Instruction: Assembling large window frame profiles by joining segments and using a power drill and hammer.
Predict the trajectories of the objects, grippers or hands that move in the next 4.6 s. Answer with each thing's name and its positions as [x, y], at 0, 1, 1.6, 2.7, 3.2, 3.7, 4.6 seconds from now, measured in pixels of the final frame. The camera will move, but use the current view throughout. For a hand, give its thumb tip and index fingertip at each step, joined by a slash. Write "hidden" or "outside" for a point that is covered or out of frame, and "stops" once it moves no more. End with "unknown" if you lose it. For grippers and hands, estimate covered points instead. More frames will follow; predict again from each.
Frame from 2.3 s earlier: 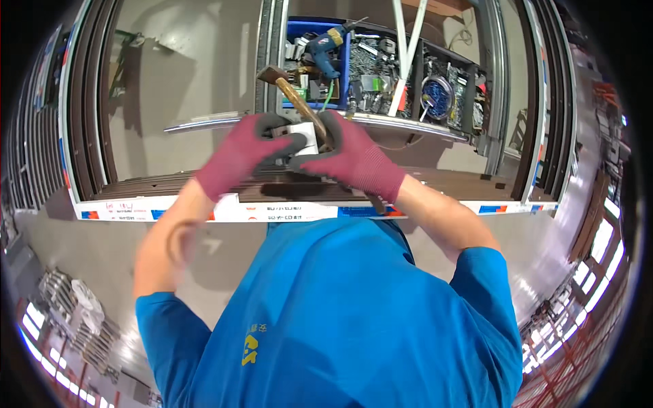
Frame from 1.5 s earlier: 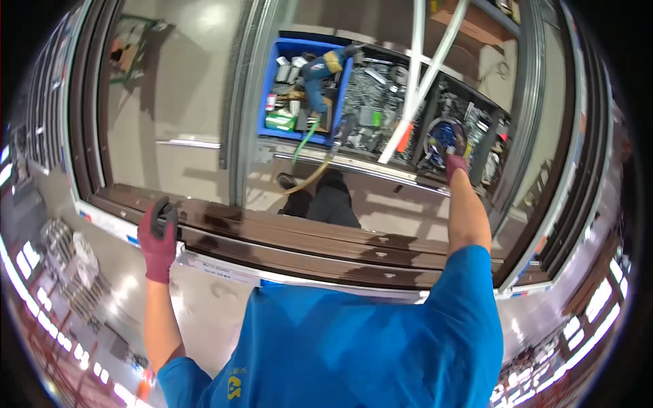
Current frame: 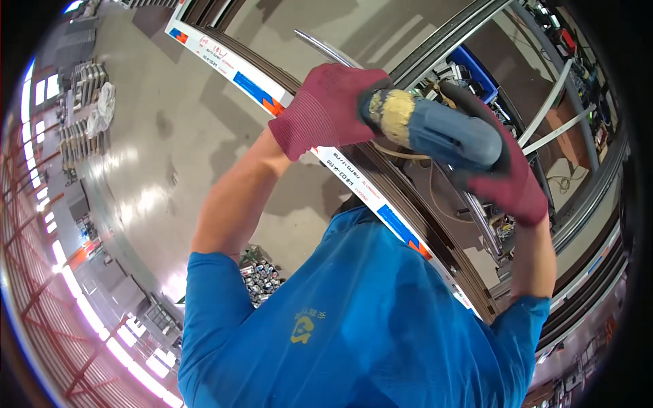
blue and yellow power drill: [434, 128] [417, 121] [406, 120] [396, 114] [395, 116] [389, 122] [407, 121]
left hand: [375, 129]/[386, 86] [286, 56]/[277, 54] [282, 59]/[277, 55] [279, 56]/[276, 54] [278, 55]/[274, 54] [279, 57]/[275, 54] [277, 61]/[276, 56]
right hand: [462, 189]/[451, 93] [452, 70]/[426, 51] [443, 57]/[423, 47] [446, 50]/[430, 30] [442, 58]/[419, 33] [454, 73]/[426, 45] [443, 57]/[425, 49]

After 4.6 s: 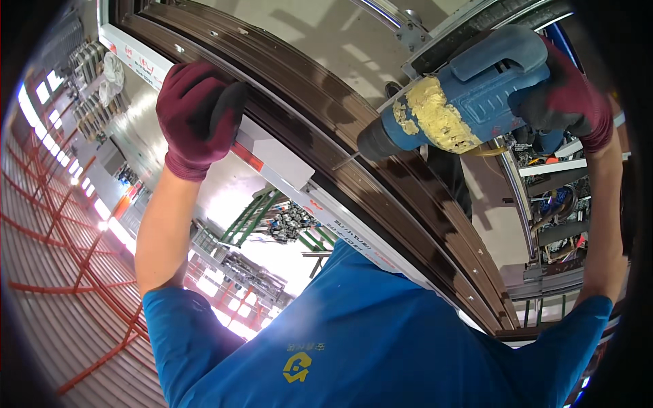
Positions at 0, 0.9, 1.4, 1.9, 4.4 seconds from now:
blue and yellow power drill: [464, 102] [456, 105] [445, 102] [444, 98] hidden
small white block: [278, 156] [277, 154] [283, 175] [281, 156] hidden
left hand: [237, 101]/[232, 90] [229, 105]/[226, 81] [227, 123]/[222, 103] [232, 97]/[228, 90] [358, 242]/[362, 242]
right hand: [556, 105]/[516, 41] [557, 116]/[548, 61] [560, 133]/[551, 77] [500, 96]/[469, 12] [100, 192]/[89, 160]

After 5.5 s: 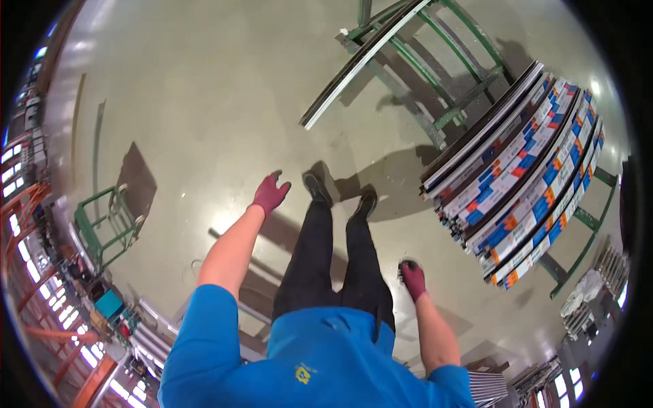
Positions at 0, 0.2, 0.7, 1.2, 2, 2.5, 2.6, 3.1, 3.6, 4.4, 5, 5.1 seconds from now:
long brown profile with printed white film: [362, 56] [364, 74] [422, 114] [432, 100] [401, 107] [424, 62] [419, 51] [378, 89] [350, 102] [224, 193] [259, 356] [260, 350]
left hand: [286, 188]/[276, 175] [309, 160]/[297, 143] [369, 206]/[366, 203] [424, 198]/[423, 200] [361, 201]/[359, 199] [399, 100]/[401, 103] [391, 98]/[394, 97] [341, 161]/[331, 161] [305, 199]/[286, 183] [394, 172]/[386, 200] [328, 236]/[344, 249] [315, 246]/[332, 257]
right hand: [399, 267]/[398, 268] [403, 349]/[401, 351] [411, 320]/[408, 321] [441, 209]/[441, 218] [385, 154]/[389, 159] [420, 48]/[427, 71] [417, 41]/[423, 64] [397, 60]/[388, 63] [356, 73]/[349, 76] [243, 196]/[241, 199] [262, 344]/[263, 337] [260, 345]/[261, 338]

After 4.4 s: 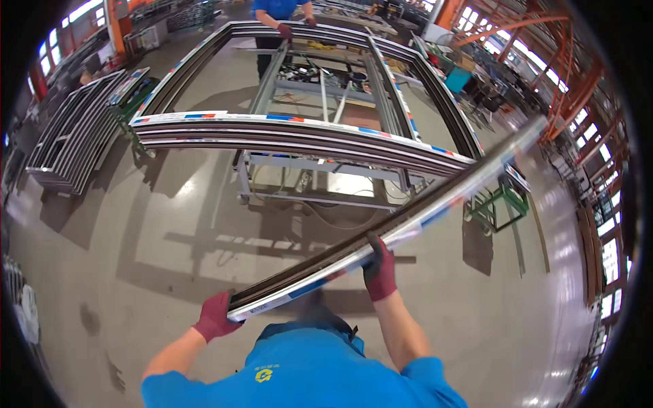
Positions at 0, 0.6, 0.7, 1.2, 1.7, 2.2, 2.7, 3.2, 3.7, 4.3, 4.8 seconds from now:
long brown profile with printed white film: [393, 235] [297, 99] [294, 103] [301, 82] [306, 82] [297, 81] [284, 89] [275, 83] [278, 97] [273, 94] [273, 94]
left hand: [243, 320]/[235, 292] [281, 238]/[256, 230] [287, 222]/[262, 217] [299, 134]/[287, 139] [293, 138]/[293, 145] [235, 208]/[226, 203] [254, 144]/[252, 127] [264, 129]/[264, 122] [233, 128]/[230, 128] [229, 119]/[229, 113] [333, 167]/[327, 163]
right hand: [373, 237]/[370, 232] [285, 96]/[286, 103] [284, 93]/[284, 100] [292, 105]/[285, 107] [307, 81]/[300, 83] [293, 85]/[291, 90] [280, 95]/[282, 104] [277, 91]/[278, 98] [276, 102]/[277, 108] [298, 164]/[307, 148] [357, 247]/[358, 243]

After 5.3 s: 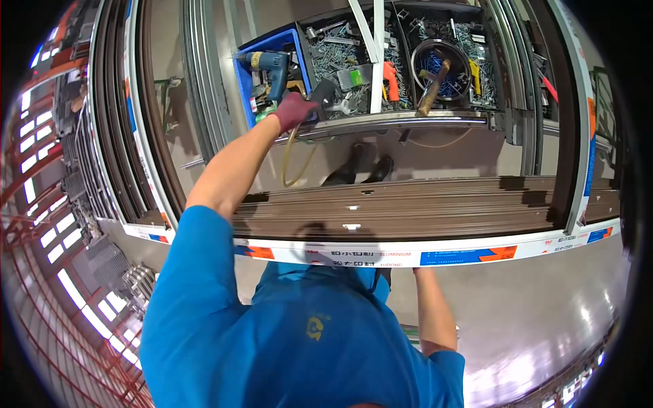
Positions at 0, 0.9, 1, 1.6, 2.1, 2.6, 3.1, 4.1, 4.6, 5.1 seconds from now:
pneumatic screwdriver with air hose: [320, 95] hidden hidden hidden hidden hidden [421, 278] [258, 332] [242, 323] [235, 319]
blue screw: hidden hidden hidden hidden hidden hidden hidden [193, 302] [180, 294] [177, 290]
left hand: [317, 110]/[304, 109] [354, 185]/[370, 178] [368, 165]/[384, 156] [412, 64]/[417, 63] [411, 62]/[413, 61] [412, 52]/[412, 47] [424, 45]/[423, 47] [180, 303]/[188, 294] [170, 294]/[177, 287] [168, 290]/[174, 282]
right hand: [392, 228]/[397, 216] [350, 177]/[380, 167] [356, 183]/[382, 174] [389, 226]/[398, 215] [396, 258]/[396, 244] [399, 275]/[395, 259] [419, 276]/[419, 273] [270, 358]/[271, 333] [252, 348]/[253, 325] [243, 346]/[247, 321]

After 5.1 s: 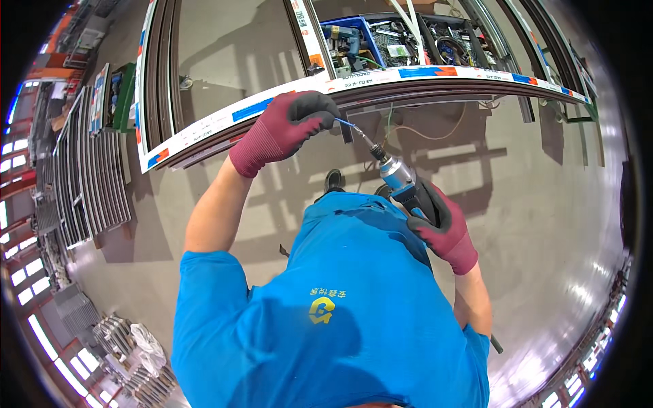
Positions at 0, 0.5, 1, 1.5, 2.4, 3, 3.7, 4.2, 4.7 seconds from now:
pneumatic screwdriver with air hose: [403, 183] [399, 182] [398, 180] [383, 175] [376, 178] [354, 170] [343, 159] [342, 152] [339, 148]
blue screw: [345, 122] [340, 128] [338, 130] [340, 102] [356, 106] [343, 97] [337, 92] [336, 90] [333, 87]
left hand: [332, 120]/[336, 117] [325, 122]/[329, 121] [322, 123]/[324, 120] [329, 101]/[336, 81] [315, 97]/[321, 87] [364, 69]/[352, 63] [343, 59]/[358, 54] [335, 57]/[358, 60] [338, 55]/[361, 59]
right hand: [417, 225]/[416, 184] [414, 225]/[418, 180] [416, 223]/[423, 176] [384, 216]/[396, 173] [371, 215]/[385, 188] [344, 208]/[369, 180] [330, 197]/[363, 170] [331, 185]/[361, 163] [328, 181]/[359, 159]

